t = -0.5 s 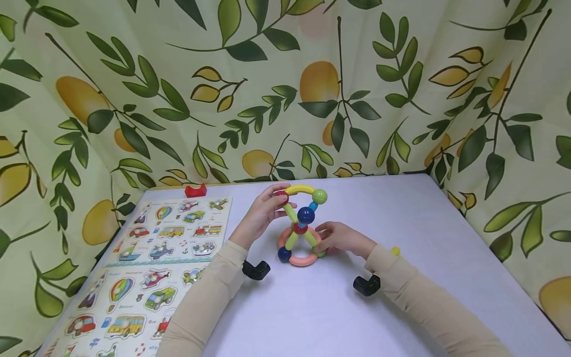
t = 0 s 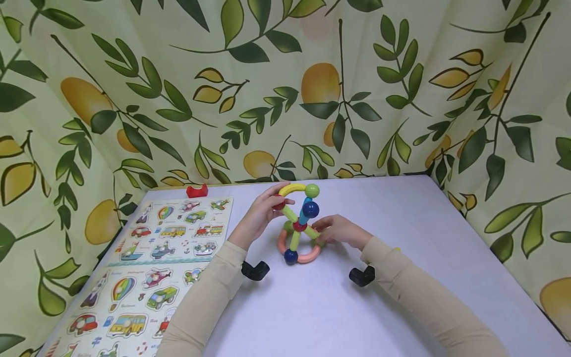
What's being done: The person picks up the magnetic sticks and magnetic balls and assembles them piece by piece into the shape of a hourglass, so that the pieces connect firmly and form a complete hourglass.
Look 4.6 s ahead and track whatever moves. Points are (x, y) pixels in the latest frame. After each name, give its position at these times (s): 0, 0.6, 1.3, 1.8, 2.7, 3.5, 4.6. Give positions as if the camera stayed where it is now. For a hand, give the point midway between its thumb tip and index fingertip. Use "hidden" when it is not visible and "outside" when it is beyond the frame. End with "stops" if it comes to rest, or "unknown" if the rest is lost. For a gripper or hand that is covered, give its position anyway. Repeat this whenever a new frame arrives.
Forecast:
yellow curved magnetic stick: (391, 253) (391, 253) (383, 256) (372, 247) (325, 194) (318, 197) (312, 187)
right hand: (317, 236) (382, 228) (387, 245) (377, 246) (327, 192) (325, 198) (335, 210)

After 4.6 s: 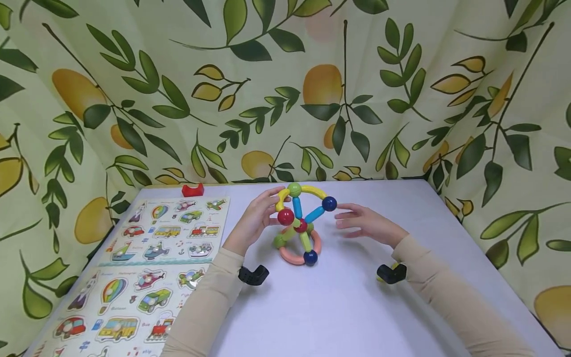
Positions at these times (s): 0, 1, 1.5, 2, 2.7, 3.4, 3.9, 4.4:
yellow curved magnetic stick: (381, 277) (381, 277) (381, 277) (386, 277) (334, 249) (313, 232) (302, 225) (307, 226)
right hand: (335, 213) (326, 201) (330, 203) (398, 272) (337, 245) (320, 226) (311, 220) (331, 206)

